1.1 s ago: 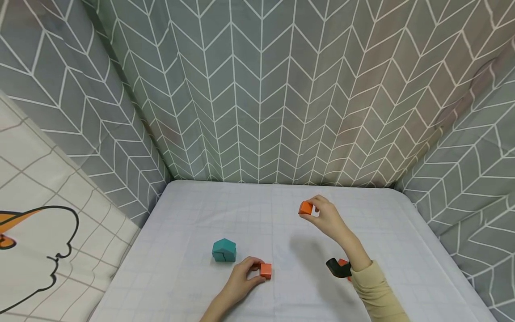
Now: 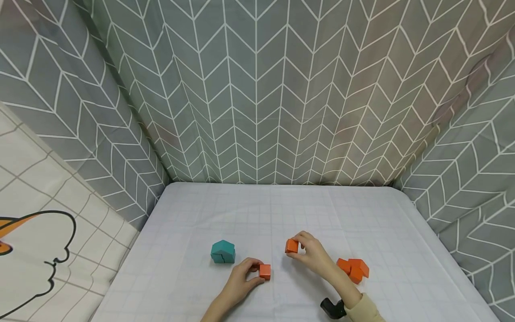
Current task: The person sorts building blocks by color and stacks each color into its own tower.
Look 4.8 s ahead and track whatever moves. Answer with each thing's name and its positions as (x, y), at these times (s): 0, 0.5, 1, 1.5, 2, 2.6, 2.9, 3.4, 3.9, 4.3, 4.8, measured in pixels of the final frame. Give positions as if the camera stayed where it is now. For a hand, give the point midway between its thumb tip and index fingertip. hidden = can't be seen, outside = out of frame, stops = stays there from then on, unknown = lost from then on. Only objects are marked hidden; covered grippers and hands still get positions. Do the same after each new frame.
orange cube block: (291, 247) (286, 261) (283, 268) (281, 270) (278, 270) stops
right hand: (287, 253) (281, 269) (278, 275) (276, 277) (272, 277) stops

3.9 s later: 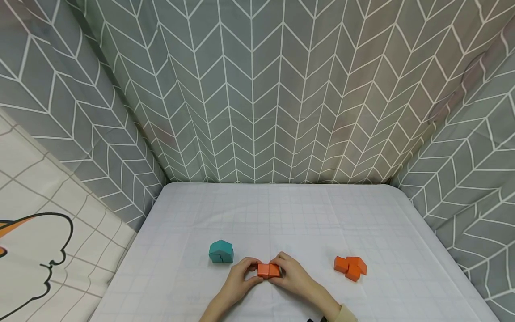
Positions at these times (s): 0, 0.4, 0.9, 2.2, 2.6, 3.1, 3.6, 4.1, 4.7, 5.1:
right hand: (266, 277) (266, 277) (267, 278) (266, 255) (270, 236) (292, 217) (309, 209) (329, 219) (349, 244) (353, 260)

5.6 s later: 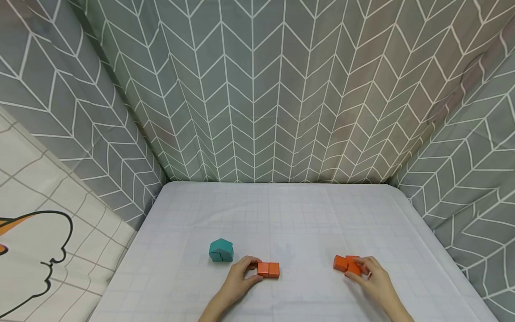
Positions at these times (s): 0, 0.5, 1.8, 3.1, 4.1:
orange cube block: (353, 270) (352, 271) (352, 274) (342, 252) (289, 245)
right hand: (350, 270) (352, 274) (353, 279) (341, 258) (287, 251)

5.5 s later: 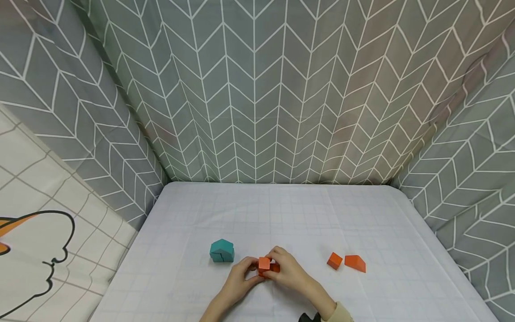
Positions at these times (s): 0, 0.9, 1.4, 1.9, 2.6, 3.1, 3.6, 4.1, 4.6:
right hand: (261, 271) (262, 272) (262, 272) (262, 273) (262, 273) (263, 274) (270, 259) (291, 241) (317, 246)

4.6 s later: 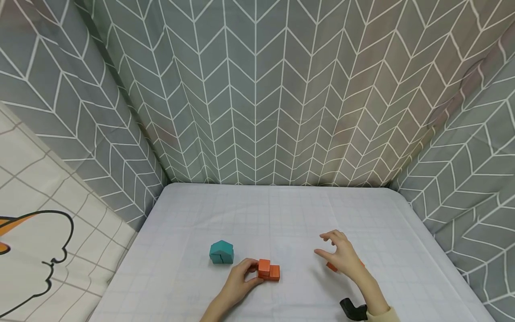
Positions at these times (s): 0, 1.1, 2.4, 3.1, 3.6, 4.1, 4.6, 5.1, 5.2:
orange cube block: (332, 267) (334, 262) (334, 261) (336, 257) (323, 249) (307, 248) (292, 253) (281, 263) (279, 264)
right hand: (317, 247) (332, 266) (332, 268) (334, 262) (322, 254) (305, 254) (288, 260) (277, 270) (275, 272)

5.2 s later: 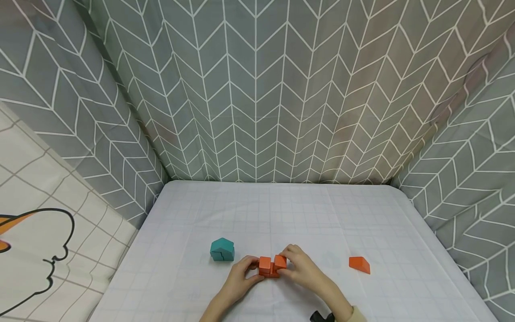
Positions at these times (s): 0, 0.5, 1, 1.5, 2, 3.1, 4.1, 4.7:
right hand: (276, 269) (272, 272) (272, 271) (272, 271) (272, 271) (272, 270) (289, 244) (326, 238)

